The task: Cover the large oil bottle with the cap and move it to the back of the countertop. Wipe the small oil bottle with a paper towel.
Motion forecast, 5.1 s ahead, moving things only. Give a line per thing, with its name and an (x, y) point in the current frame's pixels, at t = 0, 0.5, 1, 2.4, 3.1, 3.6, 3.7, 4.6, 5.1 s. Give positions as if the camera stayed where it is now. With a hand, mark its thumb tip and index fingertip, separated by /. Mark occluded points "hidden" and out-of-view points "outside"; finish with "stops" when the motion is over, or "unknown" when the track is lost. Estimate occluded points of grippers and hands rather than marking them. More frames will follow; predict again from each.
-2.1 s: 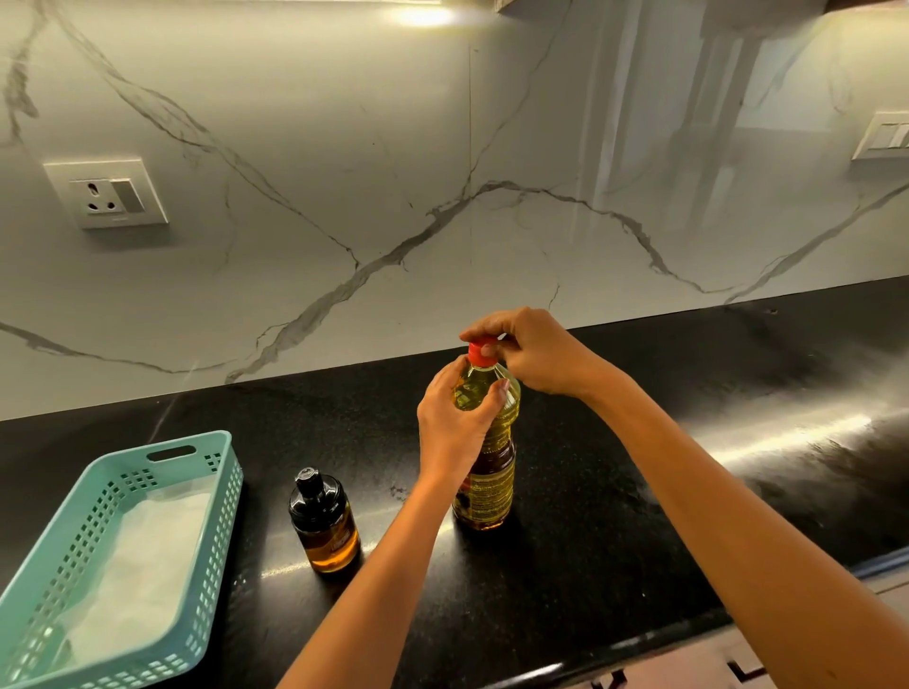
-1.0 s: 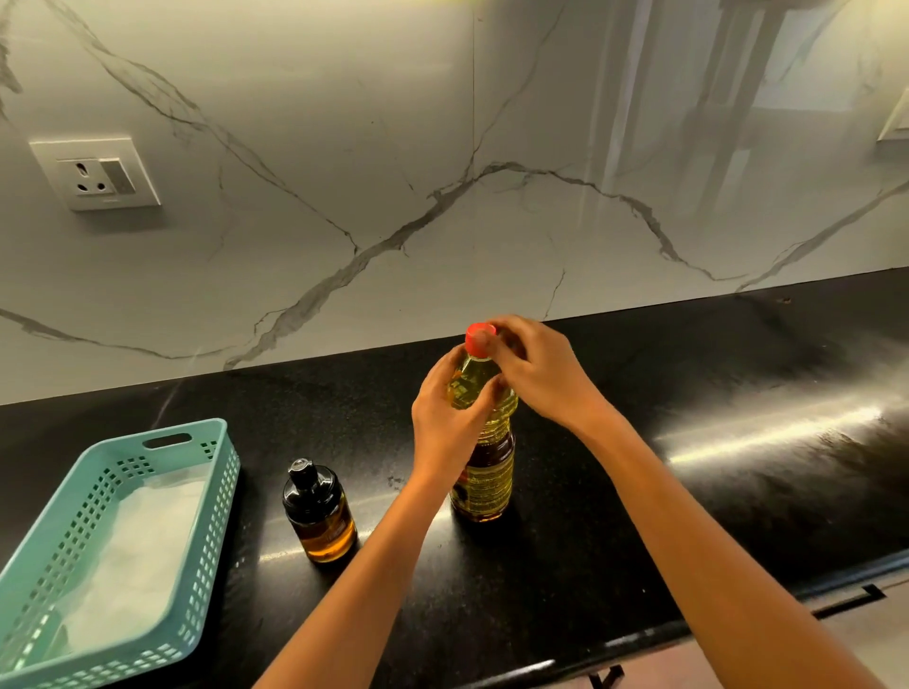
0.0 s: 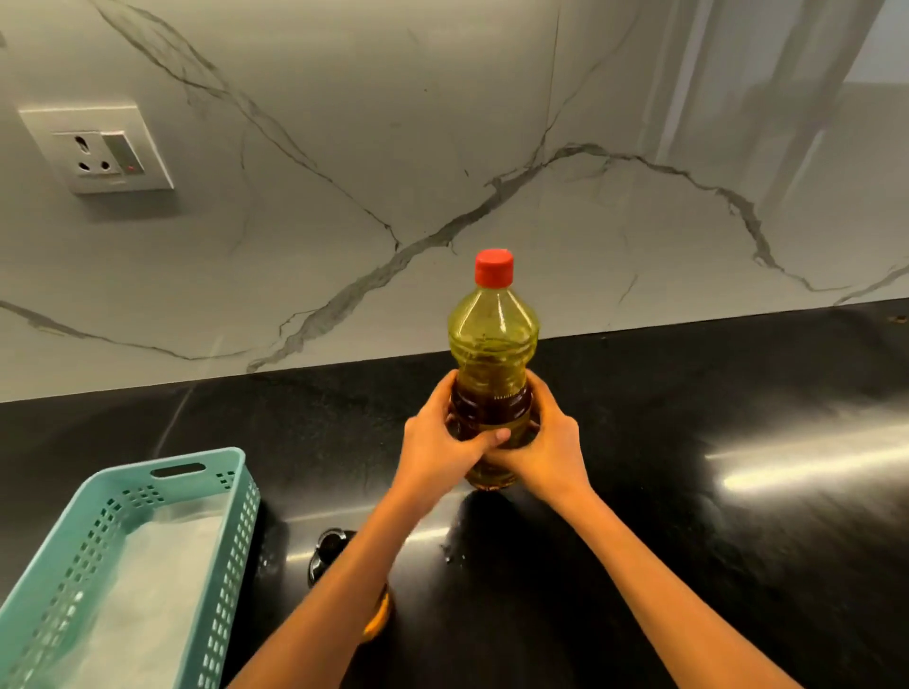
large plastic oil bottle: (493, 381) (446, 316) stops
red bottle cap: (494, 267) (441, 235) stops
white paper towel: (149, 597) (149, 597) (149, 597) (149, 597) (224, 545) (208, 557) (215, 523) (412, 573) (367, 580)
left hand: (506, 428)/(471, 365) (458, 350)/(439, 312) (458, 346)/(443, 312) outside/(15, 669) outside/(42, 683) outside outside (332, 537)/(333, 502) (332, 545)/(334, 511)
right hand: (470, 439)/(502, 366) (434, 365)/(455, 312) (440, 359)/(462, 311) (106, 670)/(116, 608) (111, 645)/(130, 618) (108, 562)/(112, 576) (126, 534)/(114, 556) (436, 587)/(428, 567) (350, 593)/(383, 542)

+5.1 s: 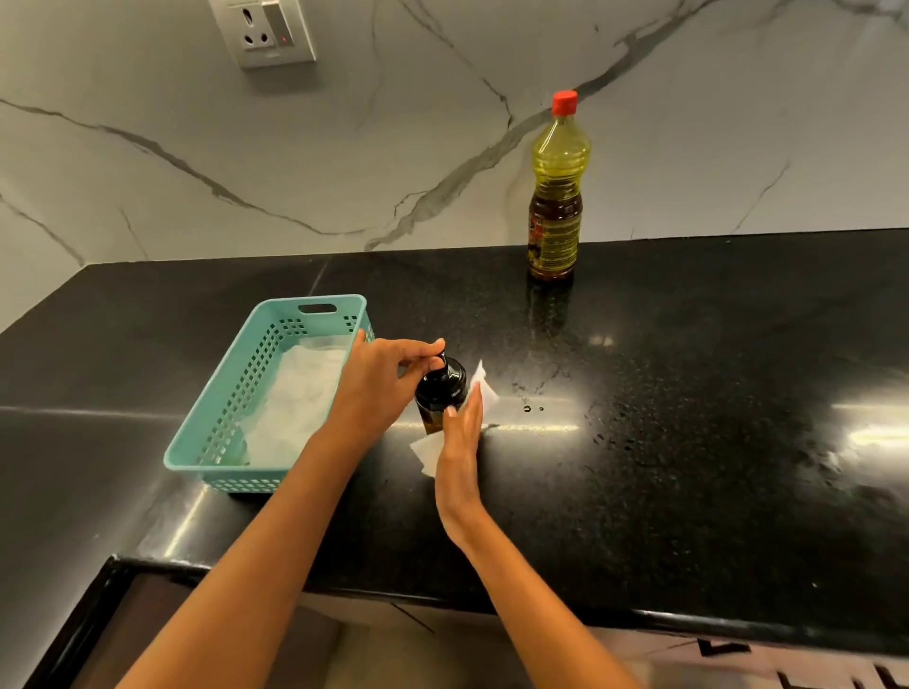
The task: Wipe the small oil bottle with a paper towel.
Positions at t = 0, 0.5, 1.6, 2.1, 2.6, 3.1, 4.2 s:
white paper towel: (454, 429) (457, 432) (435, 436) (470, 418) (471, 416) (469, 423) (474, 423)
right hand: (445, 402)/(473, 377) (442, 435)/(469, 391) (452, 423)/(457, 422) (483, 401)/(469, 387) (480, 397)/(469, 375) (469, 380)/(453, 369) (467, 398)/(450, 373)

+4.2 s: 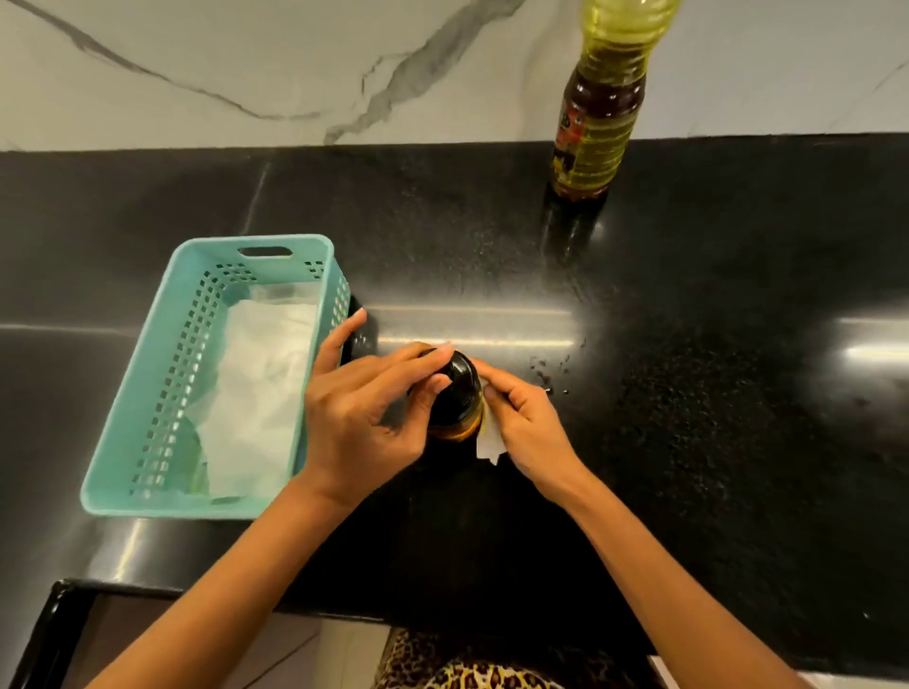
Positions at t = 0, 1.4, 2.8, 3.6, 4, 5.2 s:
small oil bottle with black top: (453, 395) (443, 367) (451, 410) (444, 423) (438, 421) (434, 429)
white paper towel: (490, 430) (427, 377) (477, 427) (473, 451) (424, 437) (460, 446)
left hand: (434, 363)/(441, 343) (447, 376)/(449, 345) (445, 370)/(441, 332) (446, 375)/(452, 336) stops
right hand: (478, 390)/(456, 356) (467, 381)/(425, 373) (481, 408)/(476, 356) (465, 436)/(472, 440) (451, 465)/(435, 427) (483, 450)/(477, 442)

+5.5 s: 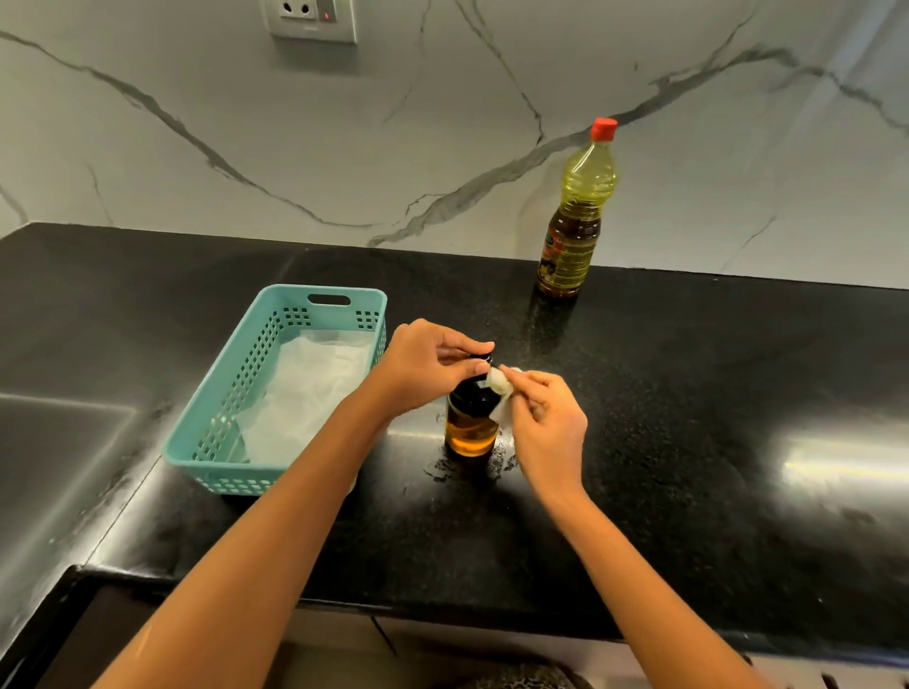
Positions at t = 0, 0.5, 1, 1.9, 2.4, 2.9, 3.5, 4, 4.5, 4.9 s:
small oil bottle with black top: (474, 409) (478, 406) (480, 404) (487, 377) (474, 406) (482, 403) (484, 401) (489, 382) (480, 387) (477, 401)
white paper towel: (500, 392) (501, 365) (495, 362) (479, 384) (505, 381) (503, 368) (491, 363) (472, 390) (476, 405) (546, 437)
left hand: (484, 369)/(489, 340) (483, 369)/(488, 341) (484, 368)/(489, 341) (491, 363)/(485, 350) (491, 363)/(487, 343) (488, 366)/(488, 348) (490, 362)/(491, 345) (490, 367)/(486, 349) (489, 363)/(487, 344) (502, 427)/(461, 354)
right hand: (510, 390)/(503, 366) (503, 364)/(503, 351) (500, 360)/(498, 345) (459, 422)/(446, 403) (509, 394)/(501, 376) (496, 363)/(485, 359) (477, 363)/(462, 367) (466, 426)/(454, 399) (477, 432)/(467, 418) (550, 445)/(560, 410)

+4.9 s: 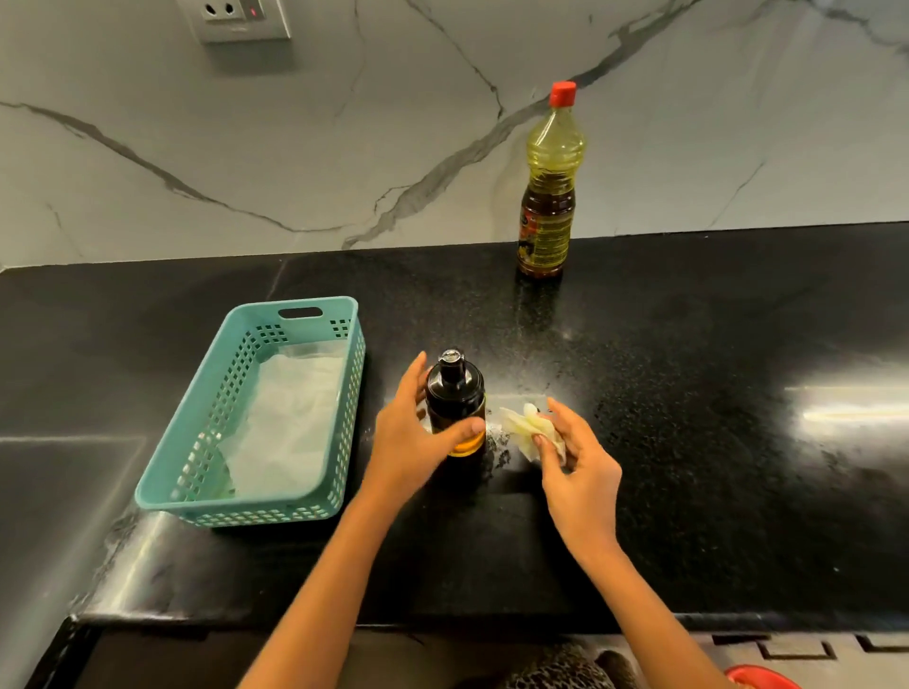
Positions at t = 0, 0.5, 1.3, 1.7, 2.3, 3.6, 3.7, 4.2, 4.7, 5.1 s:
small oil bottle with black top: (456, 403) (454, 397) (502, 1) outside outside outside outside (480, 132) (465, 233) (470, 239)
white paper towel: (533, 432) (557, 446) (549, 176) (590, 37) (456, 78) (464, 176) (455, 181) (505, 248) (577, 290) (574, 288)
left hand: (484, 428)/(434, 357) (493, 412)/(460, 382) (594, 24)/outside outside outside outside outside (536, 157)/(496, 116) (504, 249)/(473, 224) (499, 249)/(472, 228)
right hand: (538, 439)/(544, 402) (572, 454)/(566, 444) (528, 203)/(576, 115) (515, 48)/outside (457, 70)/outside (485, 132)/(480, 80) (462, 146)/(448, 95) (504, 240)/(485, 207) (589, 260)/(568, 267) (569, 283)/(562, 277)

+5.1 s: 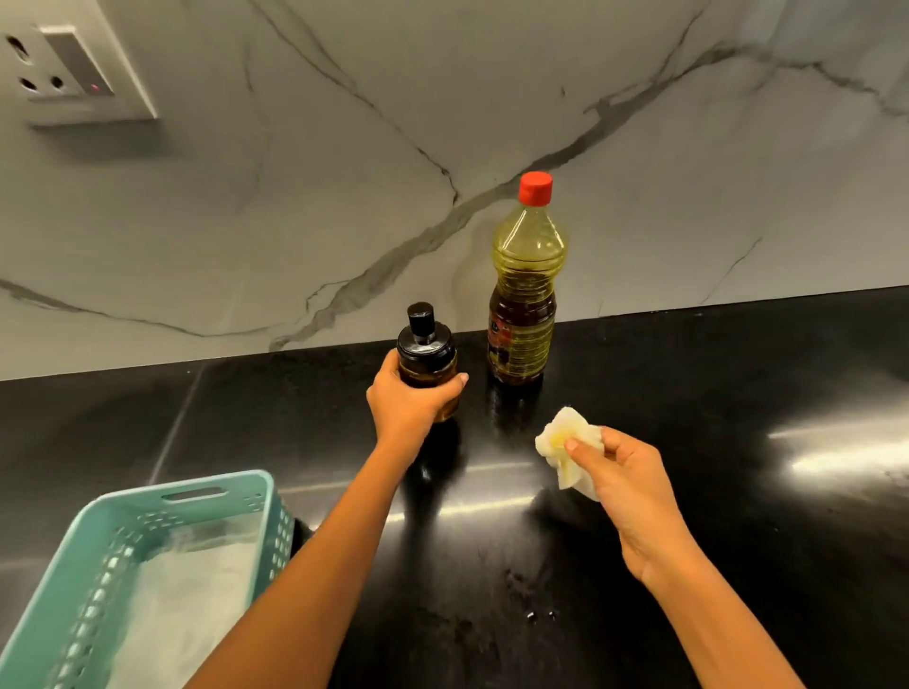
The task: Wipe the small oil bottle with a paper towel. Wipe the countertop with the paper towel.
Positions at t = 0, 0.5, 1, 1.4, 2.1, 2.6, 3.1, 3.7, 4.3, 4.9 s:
white paper towel: (570, 448) (562, 430) (636, 480) (658, 526) (702, 590) outside outside outside outside (583, 570)
left hand: (465, 375)/(430, 346) (463, 363)/(431, 338) (439, 499)/(376, 450) (417, 667)/(367, 589) (414, 668)/(367, 589) (412, 666)/(367, 589) outside/(346, 646) outside outside outside
right hand: (563, 439)/(553, 431) (559, 432)/(556, 422) (648, 492)/(628, 466) (642, 549)/(634, 497) (646, 615)/(656, 546) outside outside outside outside/(577, 643) (522, 607)/(536, 528)

